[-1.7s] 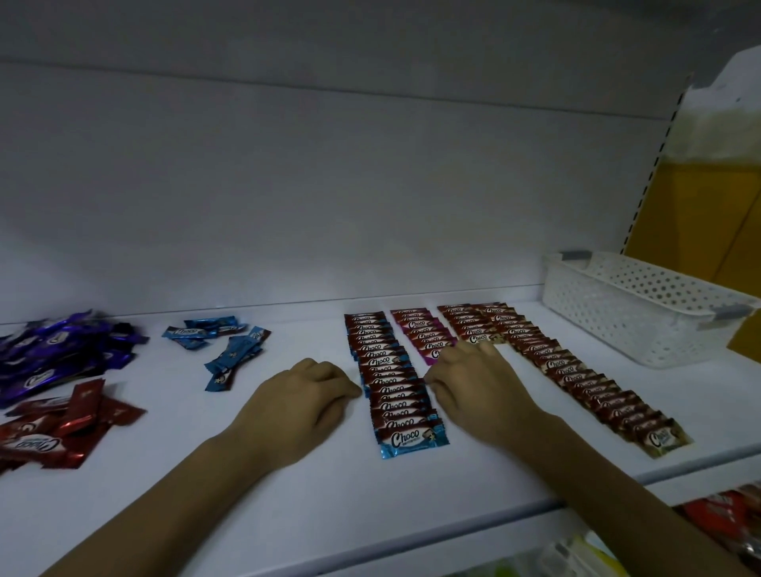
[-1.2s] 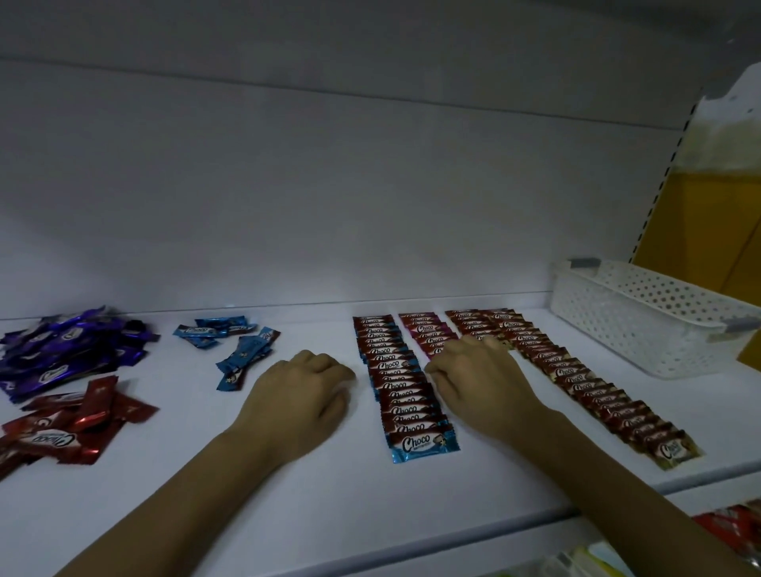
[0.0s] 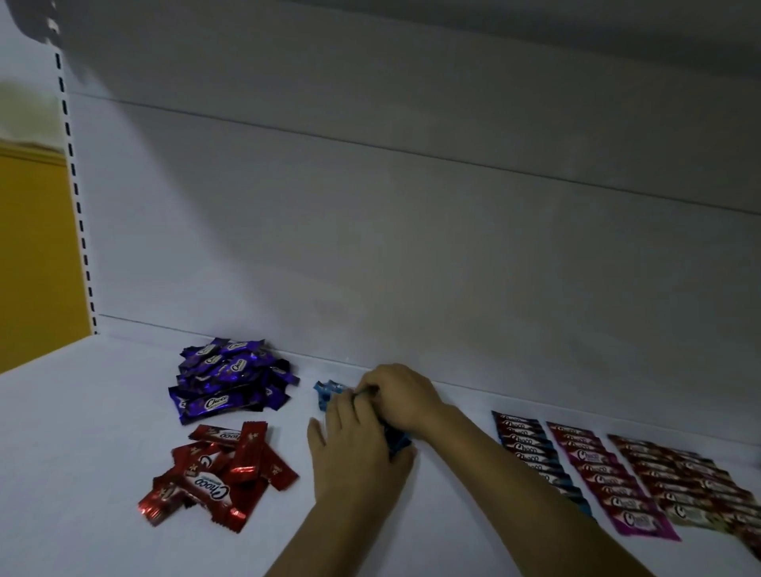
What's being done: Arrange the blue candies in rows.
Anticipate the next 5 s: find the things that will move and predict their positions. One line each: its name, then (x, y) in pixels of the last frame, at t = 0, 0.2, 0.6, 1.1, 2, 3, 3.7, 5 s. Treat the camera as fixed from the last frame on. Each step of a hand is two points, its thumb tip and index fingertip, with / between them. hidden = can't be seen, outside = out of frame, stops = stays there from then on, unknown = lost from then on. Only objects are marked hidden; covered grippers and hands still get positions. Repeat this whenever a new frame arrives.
bunch of blue candies: (363, 412) (366, 423) (373, 420) (413, 448) (411, 450) (397, 412) (423, 445) (505, 519)
blue Choco candy: hidden hidden hidden hidden hidden (410, 374) (452, 375) outside
left hand: (412, 431)/(369, 389) (415, 436)/(362, 379) (410, 435)/(384, 406) (421, 438)/(398, 421) (397, 413)/(399, 411) (376, 386)/(388, 391) (453, 420)/(458, 415) (517, 506)/(521, 493)
right hand: (363, 396)/(355, 397) (389, 416)/(369, 420) (354, 379)/(341, 372) (407, 383)/(406, 406) (440, 488)/(418, 475) (427, 397)/(426, 420) (428, 379)/(430, 393) outside

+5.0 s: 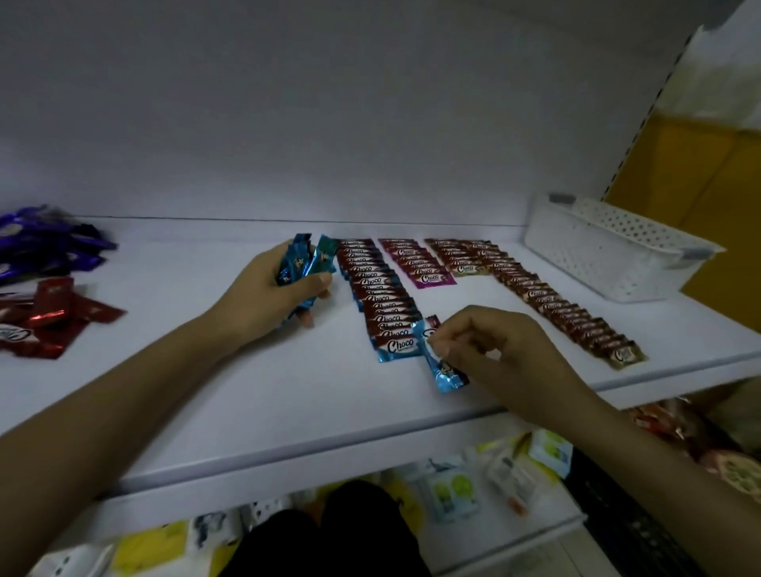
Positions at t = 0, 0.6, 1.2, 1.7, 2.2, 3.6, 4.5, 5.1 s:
bunch of blue candies: (303, 267) (306, 266) (302, 262) (314, 289) (319, 272) (328, 316) (356, 314) (357, 324)
blue Choco candy: (439, 355) (415, 361) (411, 359) (413, 358) (413, 358) (413, 358) (413, 358) hidden
blue Choco candy: hidden hidden hidden hidden hidden (389, 282) (422, 371) (431, 361)
left hand: (328, 271)/(328, 260) (329, 274)/(331, 264) (326, 272)/(325, 257) (339, 297)/(332, 286) (338, 273)/(325, 259) (355, 274)/(374, 281) (391, 322)/(388, 306) (401, 343)/(399, 325)
right hand: (433, 347)/(433, 345) (403, 341)/(399, 338) (406, 335)/(405, 326) (451, 290)/(436, 285) (413, 302)/(407, 286) (410, 257)/(387, 268) (414, 363)/(415, 352) (369, 316)/(368, 286)

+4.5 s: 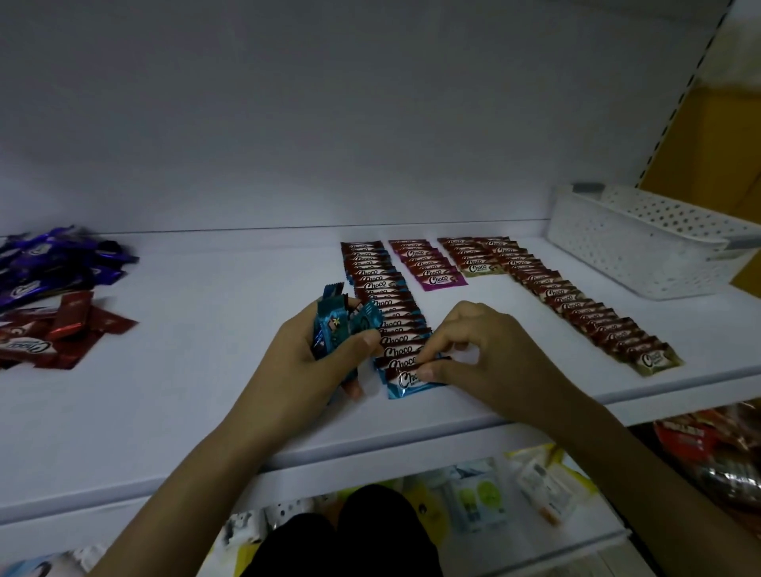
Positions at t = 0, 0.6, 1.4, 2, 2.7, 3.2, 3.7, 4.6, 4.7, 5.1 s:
bunch of blue candies: (341, 322) (342, 333) (345, 338) (340, 333) (343, 345) (318, 331) (336, 332) (319, 326) (320, 326) (315, 312)
blue Choco candy: hidden (361, 321) (405, 336) (418, 385) stops
blue Choco candy: hidden hidden hidden hidden (371, 340) (378, 320) (378, 324) (427, 401) stops
left hand: (376, 330)/(376, 313) (389, 352)/(386, 333) (380, 351)/(375, 324) (377, 343)/(371, 326) (392, 372)/(386, 341) (358, 326)/(359, 350) (372, 351)/(371, 323) (350, 325)/(354, 317) (351, 325)/(352, 317) (342, 307)/(347, 299)
right hand: (411, 371)/(412, 360) (354, 325)/(353, 294) (412, 319)/(409, 301) (425, 369)/(421, 361) (365, 337)/(360, 311) (404, 277)/(390, 300) (372, 294)/(355, 318) (415, 391)/(411, 381) (413, 389)/(411, 379) (413, 331)/(420, 338)

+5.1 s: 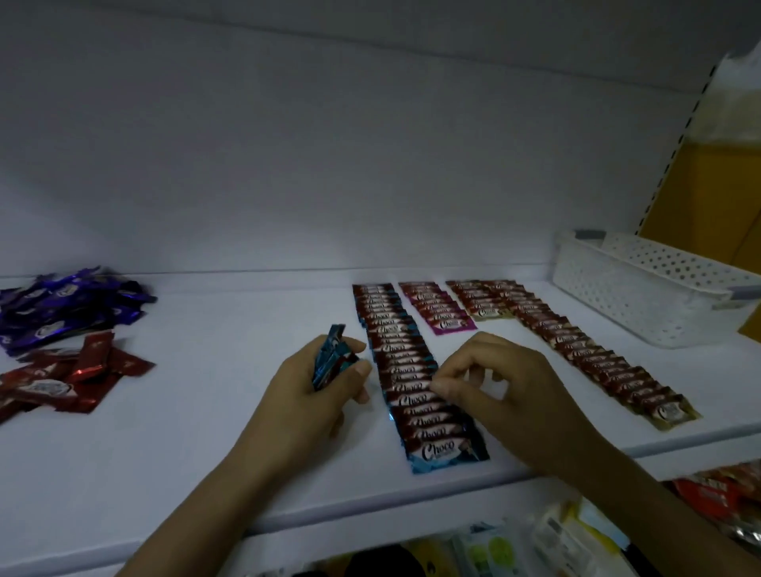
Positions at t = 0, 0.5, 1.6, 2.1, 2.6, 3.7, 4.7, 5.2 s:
bunch of blue candies: (333, 359) (289, 291) (248, 283) (244, 284) (249, 284) (266, 286) (253, 280) (259, 284)
blue Choco candy: hidden (294, 275) (315, 283) (293, 306) (312, 283) (320, 281) stops
blue Choco candy: hidden hidden hidden hidden hidden (285, 264) (311, 256) (319, 283)
left hand: (360, 355)/(365, 346) (310, 295)/(309, 294) (258, 269)/(268, 270) (253, 272)/(263, 276) (262, 269)/(268, 271) (297, 284)/(277, 272) (274, 271)/(268, 267) (278, 276)/(272, 273)
right hand: (430, 381)/(437, 388) (300, 257)/(296, 262) (320, 270)/(308, 275) (297, 304)/(294, 306) (320, 286)/(322, 291) (320, 263)/(312, 273) (325, 269)/(320, 267) (326, 284)/(318, 276)

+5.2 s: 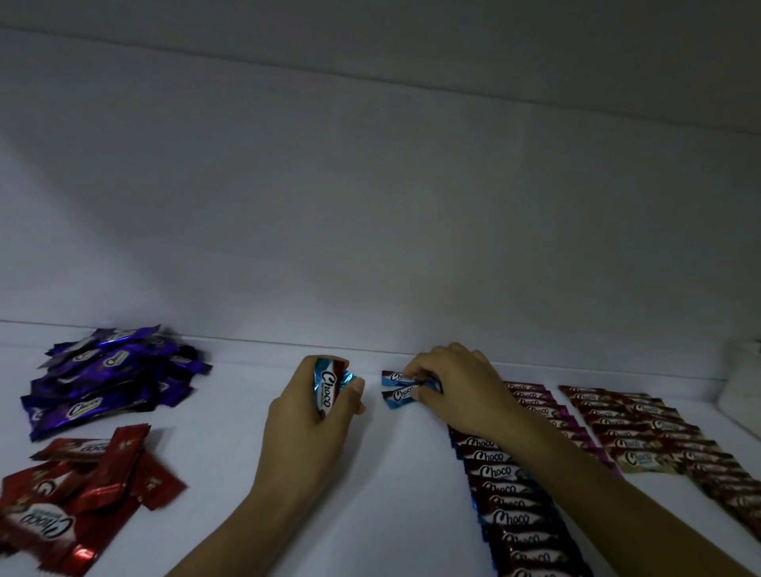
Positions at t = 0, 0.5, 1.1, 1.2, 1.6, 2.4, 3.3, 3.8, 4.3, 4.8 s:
bunch of blue candies: (331, 384) (334, 385) (335, 386) (339, 392) (374, 410) (347, 387) (337, 384) (344, 385) hidden hidden
blue Choco candy: (327, 385) (331, 387) (332, 388) (335, 393) (382, 363) (408, 399) stops
blue Choco candy: hidden hidden hidden hidden hidden hidden hidden (374, 364) (372, 361) (367, 383)
left hand: (355, 375)/(349, 371) (358, 378)/(352, 373) (360, 377)/(354, 370) (365, 386)/(350, 356) (368, 376)/(377, 414) (341, 364)/(358, 381) (345, 394)/(344, 347) (360, 384)/(360, 345) (365, 376)/(351, 378) (345, 375)/(332, 363)
right hand: (407, 379)/(397, 364) (411, 376)/(409, 364) (397, 358)/(403, 363) (372, 351)/(369, 366) (378, 355)/(377, 350) (406, 391)/(401, 383) (402, 397)/(403, 380) (389, 346)/(379, 351) (380, 372)/(386, 357) (378, 385)/(371, 368)

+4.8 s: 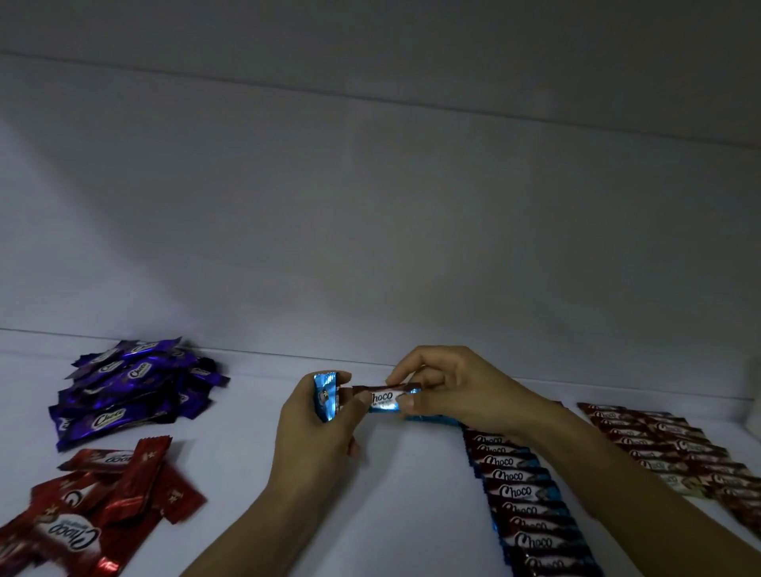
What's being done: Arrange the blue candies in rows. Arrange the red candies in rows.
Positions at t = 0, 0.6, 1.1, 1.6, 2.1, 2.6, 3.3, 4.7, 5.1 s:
blue Choco candy: (385, 399) (425, 422) stops
blue Choco candy: (326, 395) (342, 389) (365, 392) (370, 400) (429, 424) (431, 431) stops
bunch of red candies: (100, 507) (100, 507) (100, 507) (100, 507) (100, 507) (100, 507) (100, 507) (118, 503) (139, 504)
left hand: (363, 390)/(349, 377) (348, 389)/(358, 371) (368, 404)/(374, 385) (365, 405)/(384, 393) (361, 407)/(369, 372) (379, 421)/(359, 365) (382, 417)/(372, 375) outside/(127, 435) (150, 560)/(169, 473)
right hand: (395, 401)/(389, 383) (423, 415)/(424, 412) (429, 408)/(430, 402) (392, 358)/(386, 367) (427, 421)/(420, 410) (424, 425)/(423, 413) (426, 406)/(430, 398) (171, 461)/(168, 431) (169, 489)/(138, 471)

